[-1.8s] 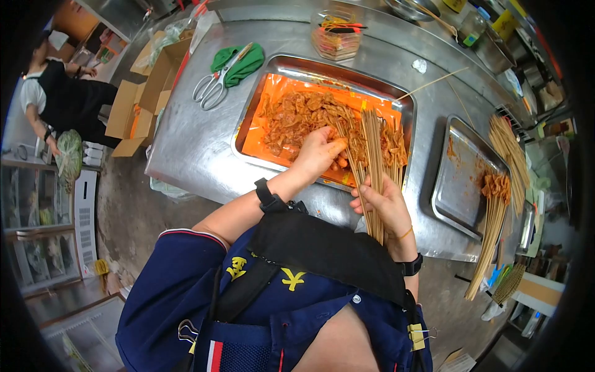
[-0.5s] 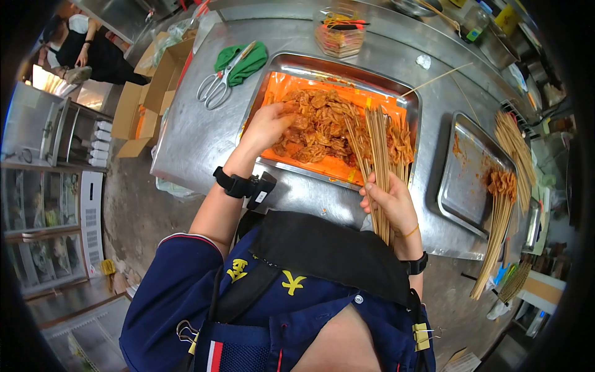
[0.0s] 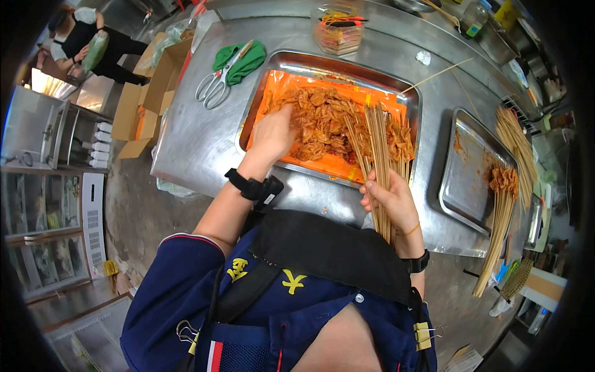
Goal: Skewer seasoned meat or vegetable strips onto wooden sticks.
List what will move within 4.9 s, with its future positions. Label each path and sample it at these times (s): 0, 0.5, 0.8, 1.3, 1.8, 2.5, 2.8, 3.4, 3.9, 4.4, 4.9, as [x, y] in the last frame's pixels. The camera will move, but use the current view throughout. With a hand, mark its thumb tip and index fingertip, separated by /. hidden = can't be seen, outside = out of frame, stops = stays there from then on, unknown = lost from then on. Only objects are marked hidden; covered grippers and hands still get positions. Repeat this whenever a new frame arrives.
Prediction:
seasoned meat strip: hidden [278, 119] [279, 118] [318, 112] [324, 110] [328, 106] [332, 114] [338, 119] [332, 121] [330, 116] [341, 119]
left hand: [289, 127]/[287, 114] [281, 121]/[271, 116] [281, 124]/[271, 119] [322, 106]/[327, 106] [329, 106]/[332, 106] [329, 99]/[333, 102] [335, 110]/[339, 113] [340, 117]/[343, 115] [327, 111]/[333, 108] [326, 106]/[332, 107] [340, 118]/[345, 111]

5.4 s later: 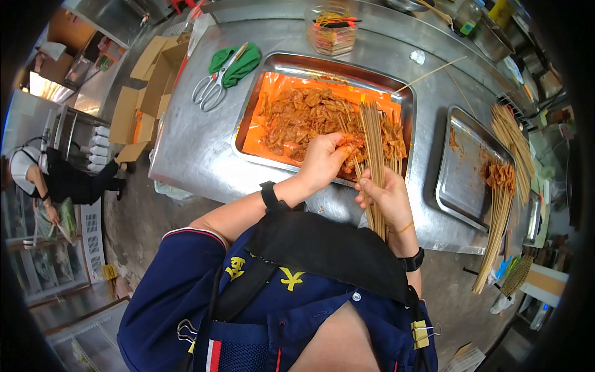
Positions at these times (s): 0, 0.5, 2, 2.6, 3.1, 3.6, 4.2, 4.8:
bundle of bare wooden skewers: [376, 169] [376, 167] [371, 166] [379, 167] [393, 166] [387, 164] [395, 165] [405, 173]
single wooden skewer: hidden hidden [353, 170] [360, 162] [375, 160] [369, 161] [379, 162] [393, 163]
pile of seasoned meat strips: [303, 120] [303, 120] [303, 120] [310, 123] [317, 124] [309, 124] [309, 122] [295, 124]
left hand: [349, 145]/[357, 142] [349, 129]/[350, 119] [344, 134]/[346, 138] [303, 107]/[312, 91] [322, 134]/[335, 118] [294, 121]/[303, 101] [330, 161]/[343, 145] [304, 119]/[308, 96]
right hand: [363, 179]/[364, 176] [368, 181]/[369, 177] [359, 178]/[359, 173] [368, 176]/[368, 172] [381, 175]/[381, 171] [376, 173]/[375, 169] [385, 174]/[385, 171] [398, 176]/[397, 170]

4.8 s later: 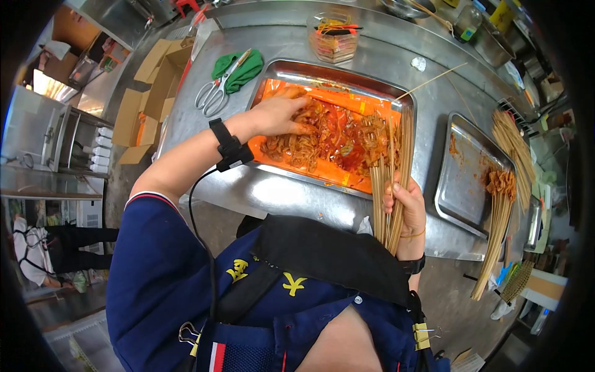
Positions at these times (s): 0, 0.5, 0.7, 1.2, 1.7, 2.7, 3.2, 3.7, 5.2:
bundle of bare wooden skewers: [403, 180] [416, 181] [416, 181] [385, 176] [372, 172] [369, 169] [369, 171] [370, 172] [365, 174]
single wooden skewer: [391, 171] [381, 171] [377, 171] [367, 171] [353, 167] [352, 166] [352, 168] [352, 170] [349, 182]
pile of seasoned meat strips: [296, 131] [306, 137] [308, 136] [294, 130] [287, 125] stops
seasoned meat strip: hidden hidden hidden hidden hidden hidden hidden [275, 132] [325, 126]
left hand: [305, 126]/[309, 104] [352, 138]/[366, 128] [344, 123]/[351, 117] [288, 116]/[292, 103] [288, 126]/[276, 125] [284, 131]/[275, 129] [290, 126]/[282, 121] [285, 136]/[285, 131] [329, 123]/[332, 116]
right hand: [396, 183]/[395, 178] [415, 188]/[412, 181] [414, 189]/[411, 182] [374, 182]/[374, 179] [359, 177]/[360, 173] [359, 179]/[359, 176] unknown

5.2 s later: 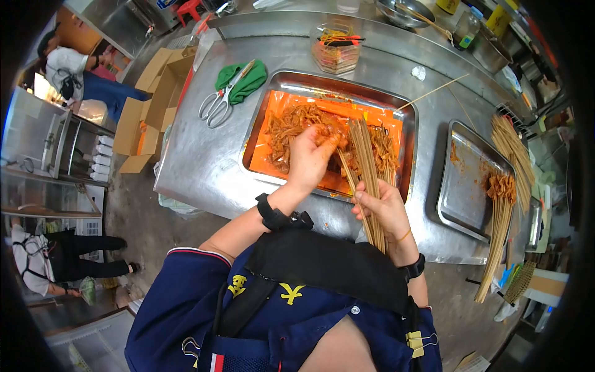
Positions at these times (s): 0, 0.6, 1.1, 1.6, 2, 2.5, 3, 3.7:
seasoned meat strip: [332, 139] [327, 135] [328, 137] [332, 135] [347, 159] [346, 155] hidden hidden
left hand: [336, 135]/[339, 128] [324, 119]/[328, 116] [323, 122]/[331, 121] [331, 130]/[330, 123] [346, 155]/[345, 153] [346, 143]/[340, 136] [339, 142]/[342, 141] [337, 148]/[340, 149]

